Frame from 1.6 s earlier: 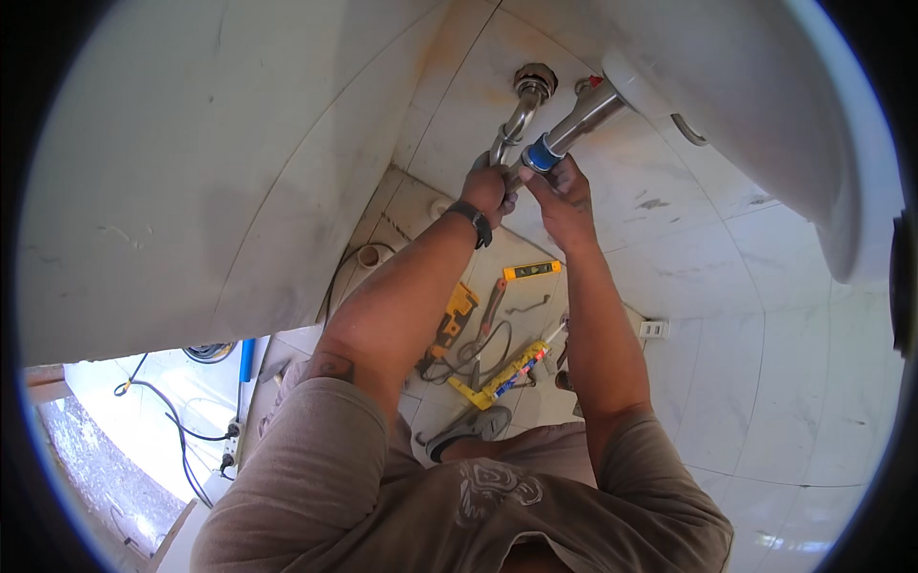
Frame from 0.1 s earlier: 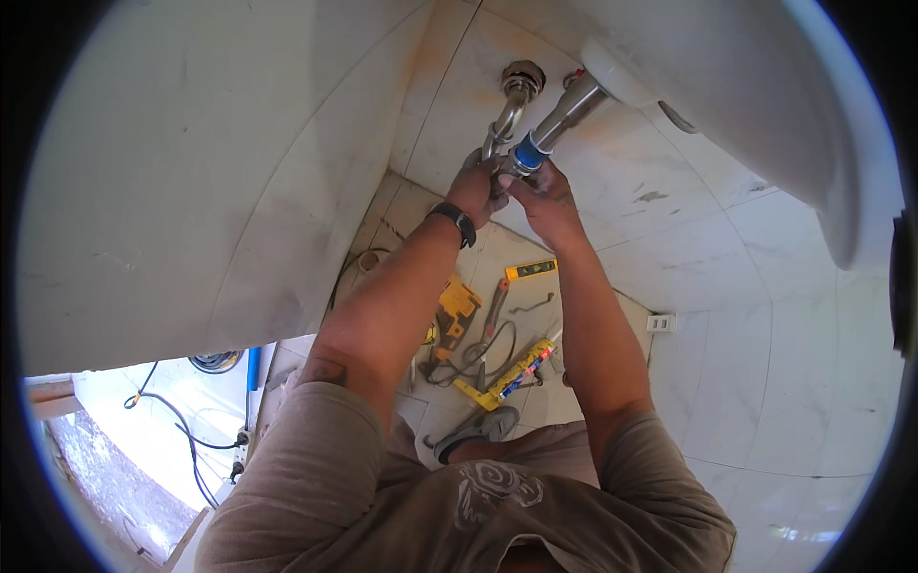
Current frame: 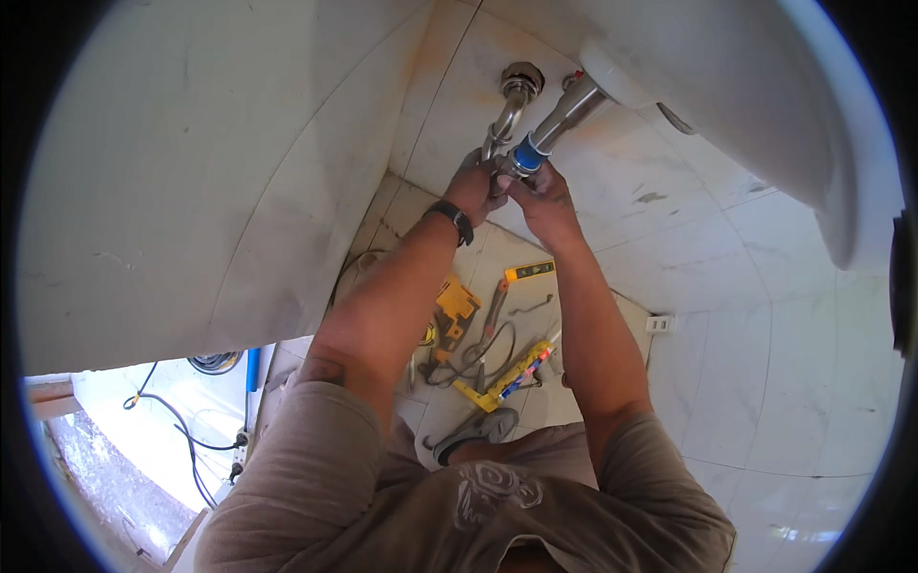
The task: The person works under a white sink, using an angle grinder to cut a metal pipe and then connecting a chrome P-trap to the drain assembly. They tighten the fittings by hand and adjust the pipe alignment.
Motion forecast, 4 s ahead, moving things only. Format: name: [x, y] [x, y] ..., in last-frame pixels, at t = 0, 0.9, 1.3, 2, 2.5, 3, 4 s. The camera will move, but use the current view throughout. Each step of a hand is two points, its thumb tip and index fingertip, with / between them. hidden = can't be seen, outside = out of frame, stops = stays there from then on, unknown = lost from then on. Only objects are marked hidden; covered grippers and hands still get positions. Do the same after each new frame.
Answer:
chrome elbow drain pipe: [511, 112] [515, 86] [508, 92] [453, 102] [430, 220] [447, 260] [448, 342]
chrome U-shaped P-trap: [498, 160] [496, 170] [494, 168] [498, 166] [511, 155] [492, 176] [486, 353]
left hand: [495, 154]/[498, 146] [524, 86]/[512, 80] [514, 111]/[507, 88] [458, 139]/[452, 128] [416, 243]/[416, 238] [439, 275]/[431, 263] [417, 361]/[414, 355]
right hand: [503, 177]/[510, 156] [502, 176]/[508, 161] [502, 177]/[506, 161] [490, 173]/[500, 157] [470, 165]/[476, 163] [471, 163]/[484, 147] [467, 363]/[473, 353]

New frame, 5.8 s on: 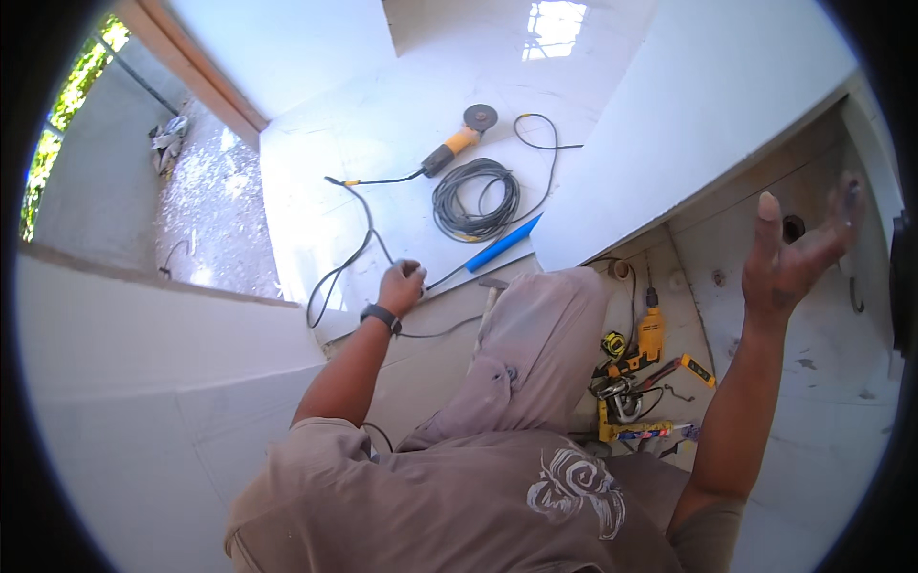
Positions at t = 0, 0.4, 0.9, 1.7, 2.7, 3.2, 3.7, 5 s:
yellow and black angle grinder: [456, 145] [456, 145] [458, 140] [403, 208] [729, 412] [741, 419] [727, 406] [738, 344]
left hand: [425, 267]/[421, 264] [442, 183]/[426, 172] [448, 171]/[434, 162] [431, 265]/[422, 218] [678, 432]/[681, 414] [674, 431]/[682, 402] [670, 430]/[698, 401] [734, 332]/[721, 341]
right hand: [767, 194]/[840, 178] [753, 174]/[828, 138] [849, 253]/[849, 172] [663, 306]/[779, 238] [723, 400]/[715, 387] [735, 393]/[729, 384] [729, 388]/[716, 381] [716, 341]/[706, 328]

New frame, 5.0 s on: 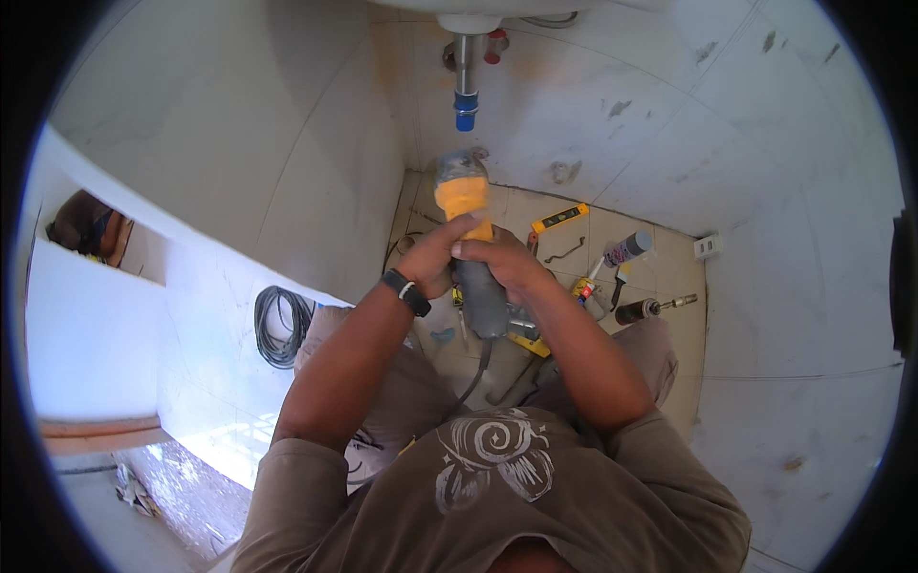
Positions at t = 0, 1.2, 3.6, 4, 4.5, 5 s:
yellow and black angle grinder: [470, 226] [437, 187] stops
left hand: [473, 213]/[486, 224] [431, 184]/[450, 189] unknown
right hand: [456, 247]/[452, 240] [425, 222]/[427, 212] [425, 218]/[431, 212] unknown

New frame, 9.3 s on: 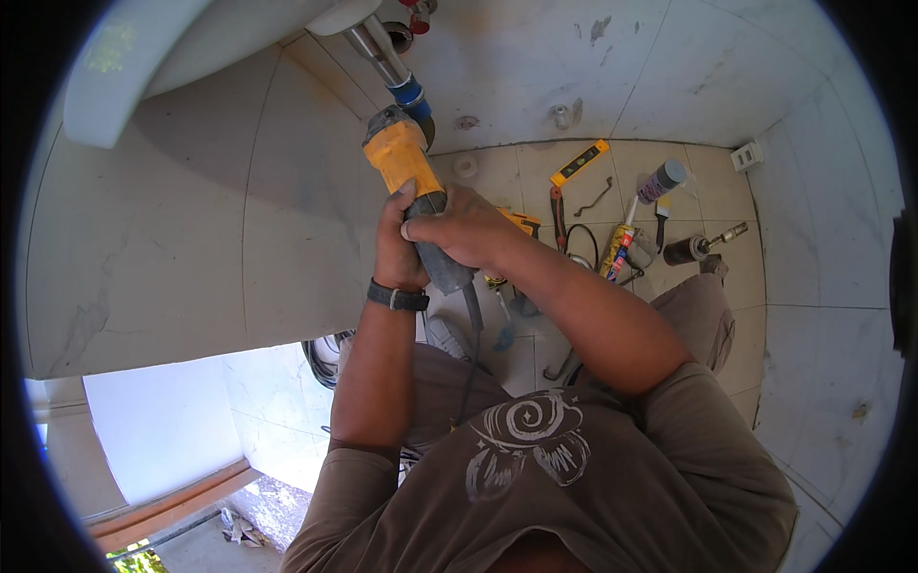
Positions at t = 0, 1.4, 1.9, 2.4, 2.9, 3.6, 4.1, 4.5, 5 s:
yellow and black angle grinder: [413, 182] [489, 209] [497, 164] [491, 162] [488, 162] [486, 162] stops
left hand: [402, 185]/[430, 177] [491, 213]/[512, 207] [498, 160]/[522, 167] [493, 160]/[516, 165] [491, 158]/[511, 164] stops
right hand: [412, 227]/[423, 223] [488, 253]/[494, 231] [495, 203]/[492, 193] [485, 203]/[491, 192] [482, 202]/[487, 193] [482, 202]/[486, 192] [482, 199]/[485, 191] stops

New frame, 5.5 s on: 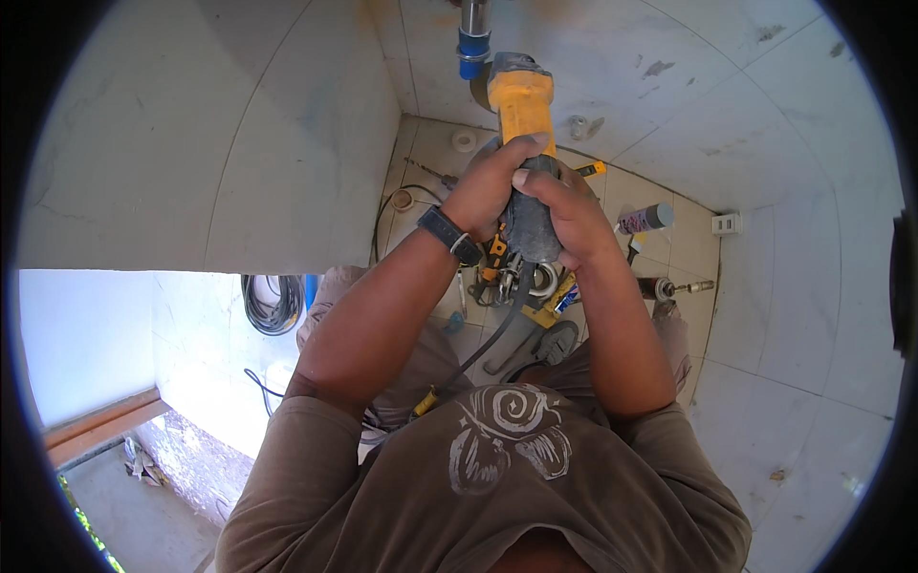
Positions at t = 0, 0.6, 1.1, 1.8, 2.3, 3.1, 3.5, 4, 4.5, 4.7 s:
yellow and black angle grinder: [526, 138] [524, 136] [523, 136] [526, 134] [529, 119] [531, 110] [533, 130] [522, 147] [494, 150] [480, 149]
left hand: [535, 137]/[549, 150] [532, 134]/[545, 146] [532, 134]/[544, 147] [537, 134]/[549, 148] [541, 118]/[552, 132] [544, 108]/[553, 120] [549, 129]/[555, 142] [538, 148]/[545, 157] [505, 154]/[518, 156] [486, 151]/[501, 157]
right hand: [520, 174]/[510, 166] [517, 172]/[508, 165] [517, 171]/[506, 163] [522, 170]/[510, 163] [530, 154]/[514, 149] [534, 143]/[520, 144] [536, 167]/[521, 162] [524, 192]/[509, 181] [490, 194]/[483, 180] [474, 196]/[470, 182]

